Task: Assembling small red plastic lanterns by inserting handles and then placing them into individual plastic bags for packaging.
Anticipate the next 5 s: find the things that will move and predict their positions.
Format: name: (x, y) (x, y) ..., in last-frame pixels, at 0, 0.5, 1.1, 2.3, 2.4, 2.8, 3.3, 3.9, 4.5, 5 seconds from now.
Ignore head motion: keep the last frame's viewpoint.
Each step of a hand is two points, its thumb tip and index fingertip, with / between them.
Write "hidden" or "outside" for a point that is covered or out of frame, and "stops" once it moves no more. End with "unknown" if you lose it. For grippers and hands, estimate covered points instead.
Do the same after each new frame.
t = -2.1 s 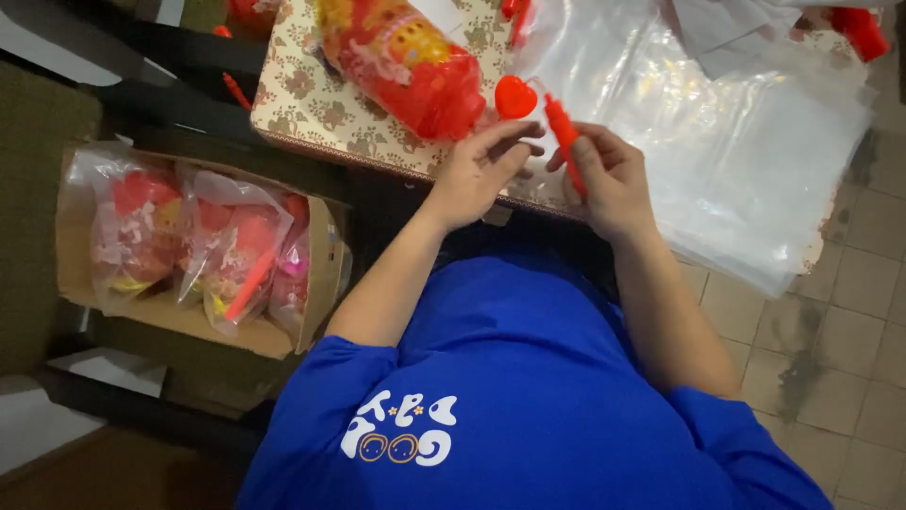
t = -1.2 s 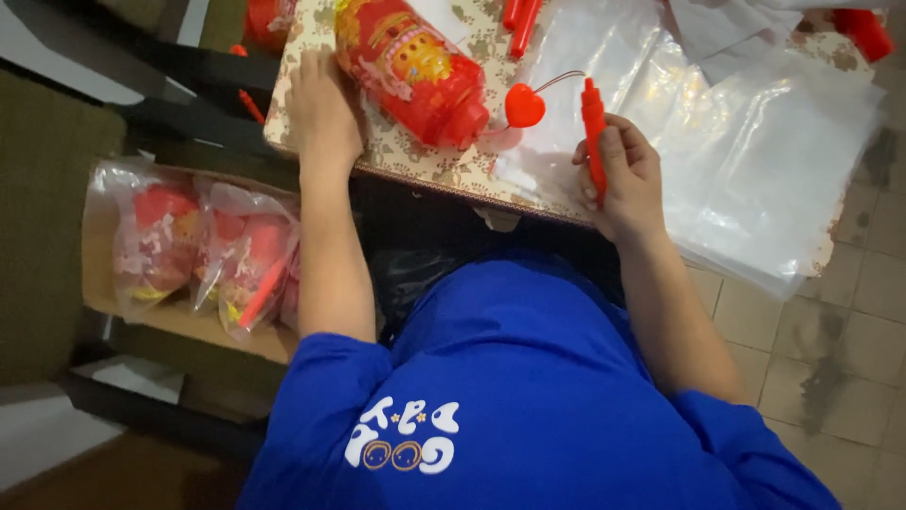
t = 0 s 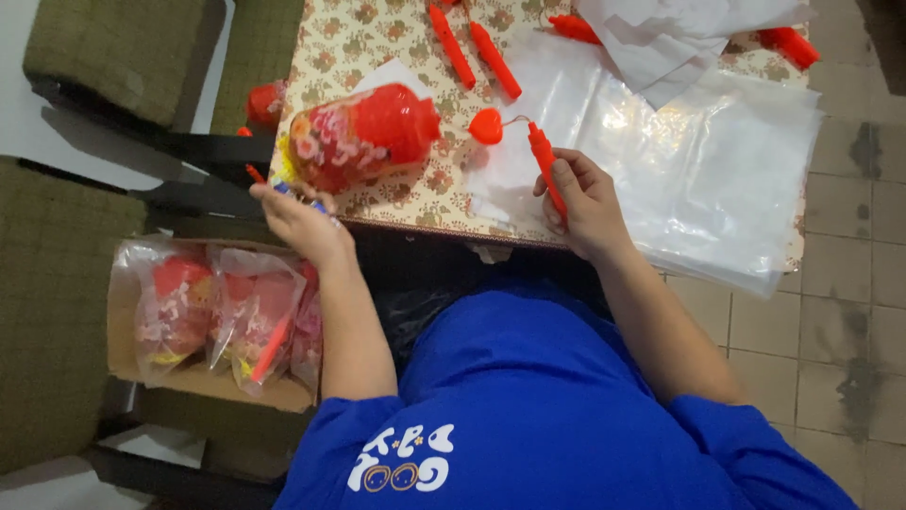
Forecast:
red plastic lantern with gold print: (362, 137) (367, 143) (389, 163) (328, 89) stops
red tube lantern handle: (549, 176) (549, 176) (542, 181) (494, 178) (492, 178) (487, 173) (499, 176) (497, 172) (504, 169) (509, 165)
small red handle cap: (535, 133) (536, 135) (527, 143) (465, 155) (463, 155) (447, 154) stops
blue and white battery: (317, 208) (304, 217) hidden (456, 200) (457, 200) (446, 201) stops
left hand: (258, 189)/(292, 185) (229, 178)/(249, 171) (436, 203)/(449, 203) (465, 155)/(483, 149) (464, 156)/(480, 152) (448, 155)/(466, 146) (448, 157)/(464, 149) (449, 155)/(463, 145) (449, 157)/(462, 144) (442, 151)/(459, 140)
right hand: (558, 162)/(540, 157) (558, 163)/(538, 157) (548, 168)/(532, 161) (505, 178)/(490, 180) (501, 182)/(490, 177) (505, 170)/(492, 157) (496, 178)/(500, 163) (520, 159)/(501, 159) (503, 175)/(508, 159) (505, 171)/(513, 157)

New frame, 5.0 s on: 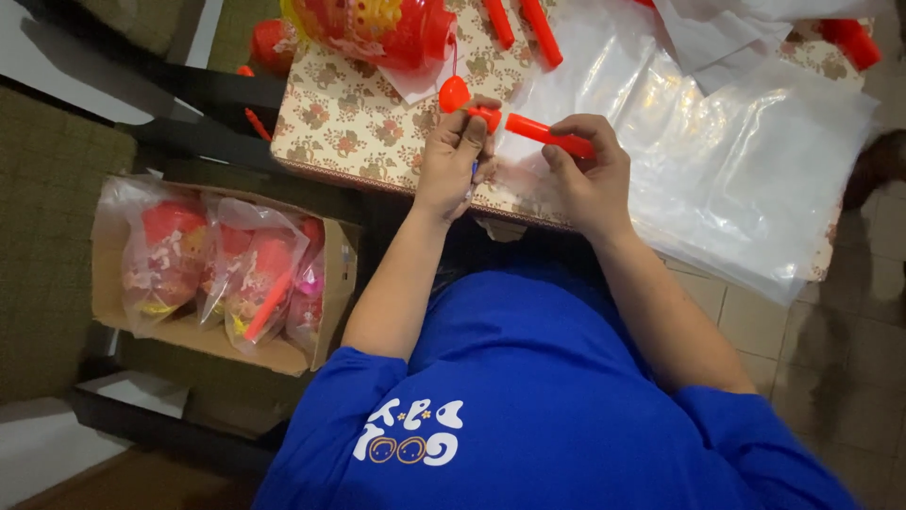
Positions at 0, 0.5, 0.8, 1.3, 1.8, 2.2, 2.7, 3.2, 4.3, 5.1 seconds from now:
red tube lantern handle: (549, 136) (558, 120) (556, 122) (541, 135) (545, 152) (534, 140) (521, 148) (530, 142) stops
small red handle cap: (486, 118) (496, 132) (513, 146) (502, 155) (491, 164) (481, 172) stops
blue and white battery: hidden (477, 139) (469, 144) (491, 132) (508, 153) (473, 123) (470, 116) (502, 112) hidden hidden
blue and white battery: (474, 170) (477, 169) (469, 178) (465, 186) (462, 195) (459, 202) (459, 193) hidden (454, 120) (472, 113)
left hand: (479, 113)/(497, 102) (466, 98)/(491, 130) (466, 137)/(479, 133) (508, 141)/(499, 128) (528, 169)/(525, 144) (463, 120)/(480, 108) (466, 110)/(481, 105) (464, 120)/(499, 97) (469, 124)/(439, 95) (481, 124)/(462, 87)
right hand: (544, 142)/(555, 128) (563, 130)/(562, 114) (561, 132)/(558, 117) (550, 144)/(539, 115) (530, 163)/(524, 150) (538, 150)/(527, 138) (527, 153)/(518, 145) stops

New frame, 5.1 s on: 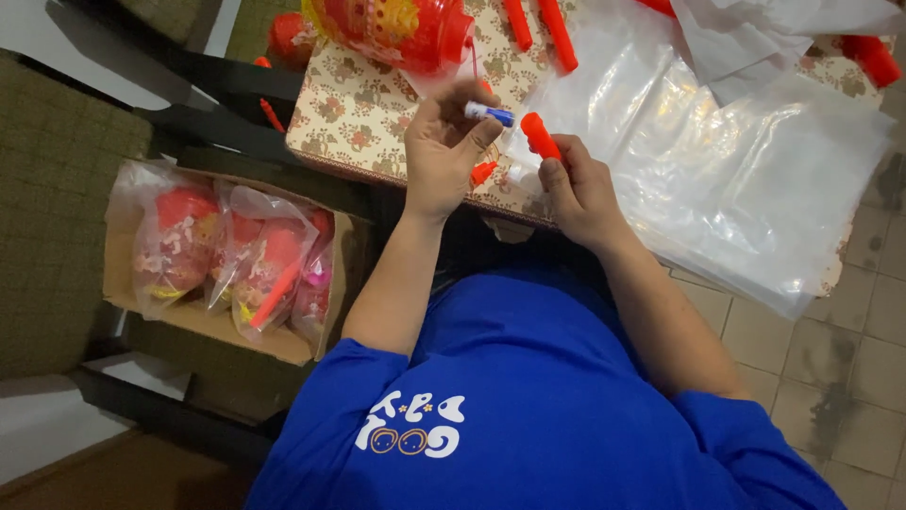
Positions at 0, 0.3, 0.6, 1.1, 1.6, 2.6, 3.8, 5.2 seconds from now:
small red handle cap: (483, 173) (483, 173) (485, 168) (486, 164) (522, 101) (519, 101) (516, 101) (517, 108)
blue and white battery: (490, 113) (507, 110) (526, 121) (545, 116) (527, 119) hidden hidden hidden
left hand: (498, 124)/(481, 87) (506, 112)/(493, 70) (517, 118)/(529, 97) (499, 170)/(489, 159) (506, 88)/(517, 80) (519, 108)/(523, 88) (515, 112)/(525, 83) (512, 120)/(528, 96)
right hand: (547, 159)/(539, 145) (545, 163)/(537, 150) (546, 162)/(537, 151) (560, 156)/(544, 147) (541, 166)/(533, 148) (531, 159)/(528, 154) stops

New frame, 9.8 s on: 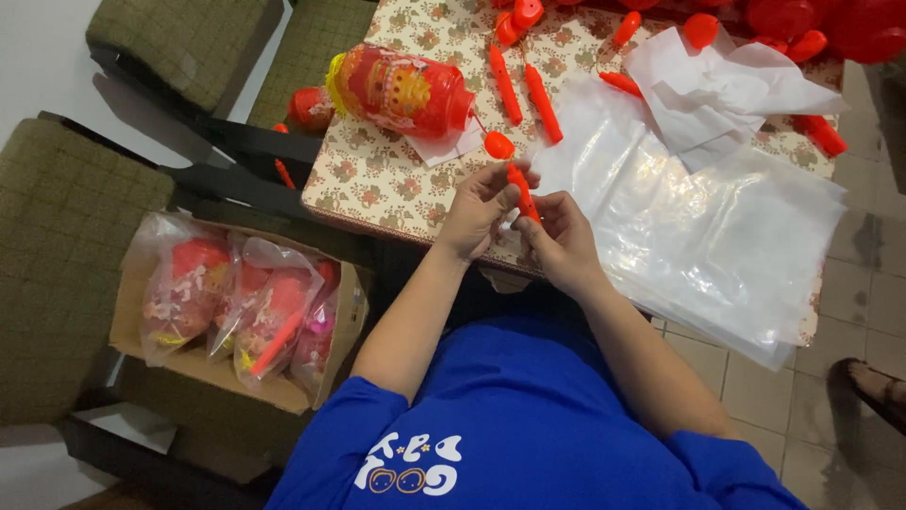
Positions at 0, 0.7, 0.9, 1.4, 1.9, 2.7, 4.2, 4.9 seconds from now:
red plastic lantern with gold print: (403, 92) (403, 92) (403, 92) (403, 92) (403, 92) (403, 92) (434, 148) (436, 147)
red tube lantern handle: (528, 207) (526, 207) (525, 210) (528, 216) (527, 214) (524, 206) (609, 205) (609, 207)
small red handle cap: (515, 174) (515, 176) (515, 178) (518, 181) (517, 181) (511, 177) (603, 176) (604, 180)
left hand: (521, 186)/(525, 162) (525, 188)/(528, 169) (524, 188)/(525, 168) (527, 185)/(531, 171) (520, 183)/(529, 171) (512, 179)/(520, 167) (398, 164)/(433, 139) (406, 166)/(435, 137)
right hand: (520, 222)/(526, 209) (519, 215)/(509, 200) (522, 214)/(509, 201) (530, 212)/(519, 212) (530, 210)/(512, 209) (523, 210)/(511, 223) (611, 209)/(594, 211) (613, 207)/(590, 215)

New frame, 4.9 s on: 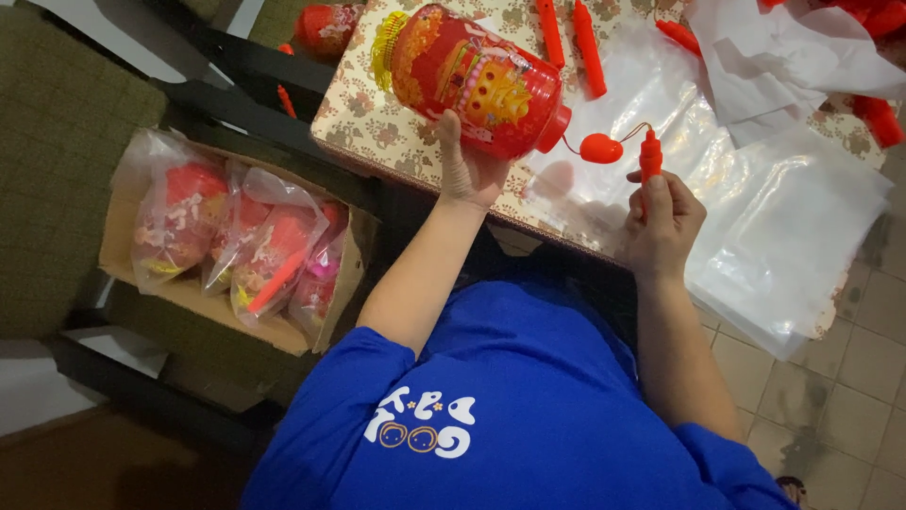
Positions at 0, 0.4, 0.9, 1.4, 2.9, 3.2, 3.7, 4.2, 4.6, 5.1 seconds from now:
red plastic lantern with gold print: (474, 82) (478, 85) (469, 89) (471, 91) (467, 88) (465, 88) (466, 89) (463, 88) (451, 75) (490, 43)
red tube lantern handle: (651, 173) (654, 173) (644, 172) (637, 175) (629, 173) (629, 170) (636, 168) (628, 169) (625, 178) (620, 183)
small red handle cap: (651, 142) (655, 144) (640, 143) (632, 145) (622, 145) (625, 141) (631, 139) (621, 140) (611, 148) (602, 155)
left hand: (436, 101)/(470, 71) (446, 99)/(473, 65) (439, 105)/(467, 73) (440, 101)/(468, 79) (435, 99)/(463, 76) (432, 106)/(460, 81) (433, 100)/(460, 74) (430, 99)/(458, 77) (434, 90)/(451, 66) (474, 99)/(493, 70)
right hand: (657, 173)/(628, 179) (661, 168)/(630, 185) (647, 168)/(622, 186) (640, 171)/(617, 188) (631, 174)/(613, 175) (633, 173)/(611, 178) (640, 172)/(614, 176) (631, 171)/(613, 172) (620, 179)/(613, 175) (613, 183)/(609, 180)

